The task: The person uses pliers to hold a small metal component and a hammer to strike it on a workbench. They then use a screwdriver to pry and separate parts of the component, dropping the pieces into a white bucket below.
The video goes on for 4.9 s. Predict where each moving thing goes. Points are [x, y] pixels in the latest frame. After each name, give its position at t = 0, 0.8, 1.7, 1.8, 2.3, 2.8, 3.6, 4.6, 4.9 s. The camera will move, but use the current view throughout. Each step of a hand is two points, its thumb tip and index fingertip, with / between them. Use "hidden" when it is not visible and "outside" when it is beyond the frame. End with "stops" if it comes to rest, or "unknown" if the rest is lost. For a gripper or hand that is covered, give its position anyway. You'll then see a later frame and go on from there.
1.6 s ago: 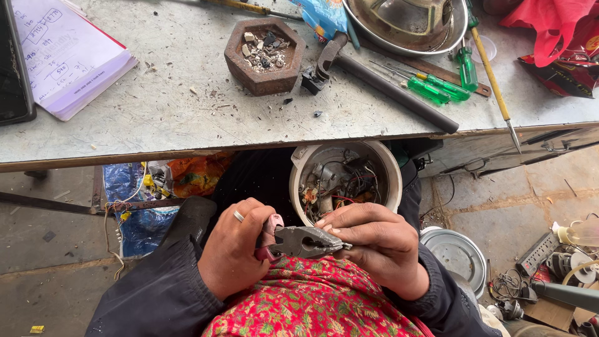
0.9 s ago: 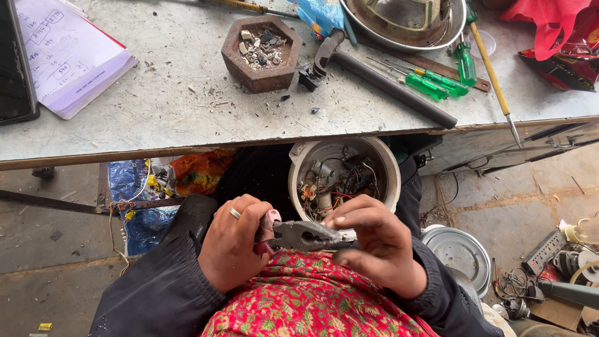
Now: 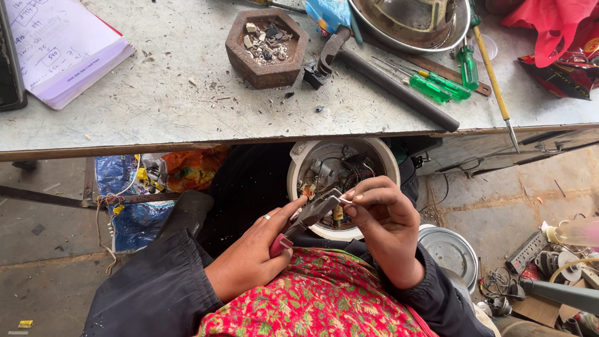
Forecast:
pliers with red-pink handles: [294, 230] [295, 226] [185, 70] [191, 67] [184, 61] [176, 66] [197, 94] [187, 93] [186, 89]
claw hammer with dark handle: [381, 80] [381, 80] [386, 88] [383, 92] [389, 75] [345, 48] [339, 56] [321, 78] [311, 76]
small metal component: [344, 200] [340, 191] [248, 35] [249, 42] [254, 38] [246, 36] [246, 51] [243, 50] [241, 44]
left hand: [288, 252]/[302, 197] [295, 248]/[300, 210] [216, 81]/[190, 83] [218, 80]/[196, 88] [195, 72]/[193, 80] [188, 74]/[187, 83] [203, 104]/[198, 112] [197, 104]/[194, 109] [200, 103]/[197, 106]
right hand: [352, 209]/[357, 202] [341, 203]/[350, 190] [400, 122]/[411, 91] [400, 119]/[409, 90] [391, 123]/[394, 87] [360, 96]/[361, 40] [347, 117]/[349, 65] [344, 121]/[336, 69] [335, 127]/[323, 71]

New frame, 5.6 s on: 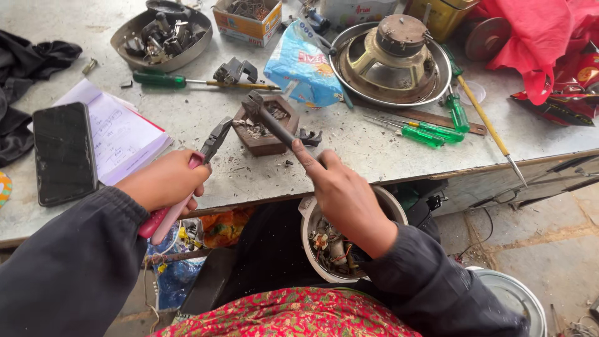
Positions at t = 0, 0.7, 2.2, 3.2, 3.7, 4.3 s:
pliers with red-pink handles: [196, 164] [193, 166] [212, 193] [273, 260] [286, 264] [287, 279]
claw hammer with dark handle: [291, 141] [292, 146] [334, 131] [336, 142] stops
small metal component: [238, 122] [239, 126] hidden hidden hidden [339, 234]
left hand: [207, 170]/[206, 176] [210, 172]/[206, 183] [228, 197]/[224, 204] [284, 281]/[291, 253] [291, 286]/[298, 255] [297, 292]/[306, 265]
right hand: [319, 171]/[301, 132] [316, 180]/[303, 144] [349, 167]/[340, 127] [258, 128]/[246, 121] [249, 126]/[244, 113] [344, 243]/[334, 223]

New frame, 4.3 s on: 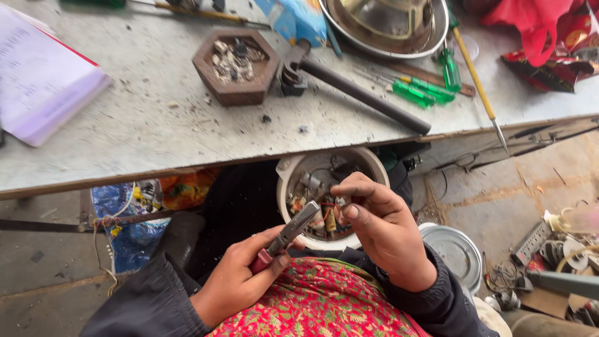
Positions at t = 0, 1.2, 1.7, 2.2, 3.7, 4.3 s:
pliers with red-pink handles: [275, 247] [261, 241] [275, 239] [290, 251] [270, 244] [252, 231]
small metal component: [341, 201] [303, 232] [340, 218] [339, 224] [304, 210] [288, 195]
green screwdriver with yellow collar: [415, 83] [415, 83] [415, 83] [415, 83] [414, 86] [434, 127]
left hand: [286, 260]/[296, 231] [286, 248]/[288, 234] [292, 255]/[292, 243] [299, 270]/[302, 243] [283, 258]/[265, 259] [264, 240]/[248, 238]
right hand: [347, 211]/[336, 189] [315, 239]/[309, 225] [343, 225]/[336, 210] [343, 238]/[354, 229] [433, 85]/[425, 73] [427, 140]/[438, 121]

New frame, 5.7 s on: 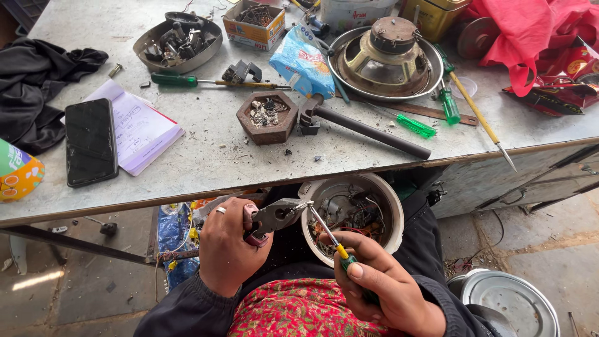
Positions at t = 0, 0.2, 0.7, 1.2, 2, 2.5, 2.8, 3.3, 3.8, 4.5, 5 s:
pliers with red-pink handles: [262, 222] [263, 220] [267, 220] [300, 259] [309, 266] [310, 266] [311, 266] [311, 266] [312, 268] [321, 277] [313, 262]
small metal component: [305, 204] [302, 202] [294, 192] [332, 233] [344, 243] [344, 243] [345, 244] [344, 244] [346, 245] [354, 252] [342, 234]
green screwdriver with yellow collar: [347, 260] [344, 257] [323, 232] [384, 200] [377, 208] [350, 203] [330, 206] [329, 205] [307, 214] [302, 214] [297, 213]
left hand: [267, 228]/[251, 207] [267, 230]/[250, 209] [267, 233]/[256, 215] [298, 277]/[289, 278] [307, 278]/[296, 282] [307, 276]/[293, 285] [307, 278]/[293, 290] [307, 276]/[295, 290] [311, 281]/[299, 292] [317, 291]/[311, 298] [312, 278]/[306, 285]
right hand: [356, 265]/[330, 238] [352, 265]/[328, 235] [321, 246]/[315, 210] [447, 262]/[397, 186] [400, 210]/[381, 225] [375, 197]/[374, 171] [353, 195]/[376, 159] [347, 201]/[359, 185] [338, 226]/[345, 215] [343, 237]/[347, 237] [344, 227]/[350, 239]

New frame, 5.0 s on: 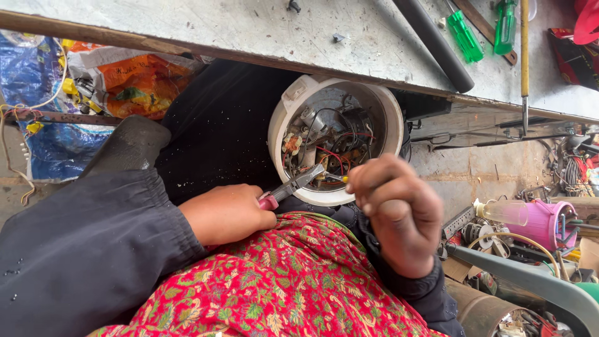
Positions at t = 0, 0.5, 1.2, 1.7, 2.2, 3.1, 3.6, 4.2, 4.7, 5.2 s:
pliers with red-pink handles: [275, 197] [271, 185] [280, 193] [286, 197] [290, 202] [284, 194] [285, 197] [284, 197] [273, 185] [270, 187]
small metal component: [322, 171] [316, 155] [343, 170] [351, 192] [355, 187] [357, 164] hidden hidden hidden [296, 204]
green screwdriver with yellow collar: [355, 182] [372, 181] [476, 62] [479, 47] stops
left hand: [273, 219]/[258, 220] [267, 212]/[251, 209] [276, 213]/[268, 194] [273, 214]/[272, 181] [284, 222]/[288, 192] [284, 213]/[283, 187] [286, 217]/[284, 193] [288, 216]/[287, 193] [283, 201]/[280, 186] [291, 204]/[294, 187]
right hand: [400, 210]/[376, 212] [423, 223]/[380, 206] [528, 66]/[517, 67] [342, 214]/[362, 184] [356, 197]/[368, 185] [365, 178]/[365, 168] [318, 221]/[298, 207] [324, 229]/[314, 218] [326, 216]/[324, 205] [307, 219]/[305, 212]

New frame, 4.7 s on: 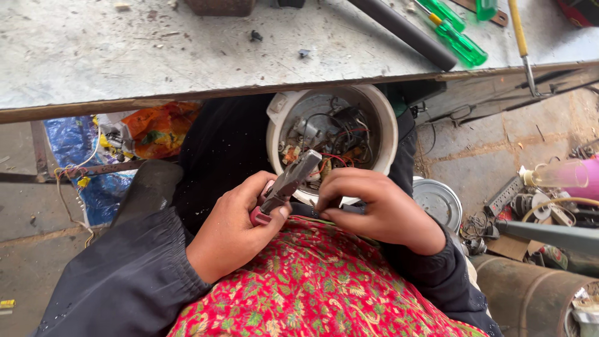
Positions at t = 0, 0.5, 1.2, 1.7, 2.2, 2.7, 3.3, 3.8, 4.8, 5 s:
pliers with red-pink handles: [276, 197] [272, 199] [271, 184] [265, 182] [262, 180] [261, 184] [269, 186] [279, 201] [304, 243] [303, 240]
small metal component: hidden [299, 210] [297, 194] [292, 189] [291, 193] [307, 185] [327, 176] [331, 172] [369, 225] [365, 221]
left hand: [287, 210]/[283, 197] [293, 211]/[294, 195] [293, 203]/[296, 191] [290, 200]/[290, 193] [288, 199]/[286, 191] [287, 199]/[287, 189] [286, 217]/[299, 174] [295, 232]/[293, 153] [293, 263]/[306, 175] [291, 262]/[308, 178]
right hand: [329, 217]/[325, 207] [311, 223]/[309, 216] [310, 210]/[307, 202] [305, 203]/[301, 192] [299, 201]/[298, 198] [299, 204]/[298, 195] [336, 181]/[342, 170] [344, 180]/[344, 164] [387, 250]/[381, 229] [389, 242]/[380, 222]

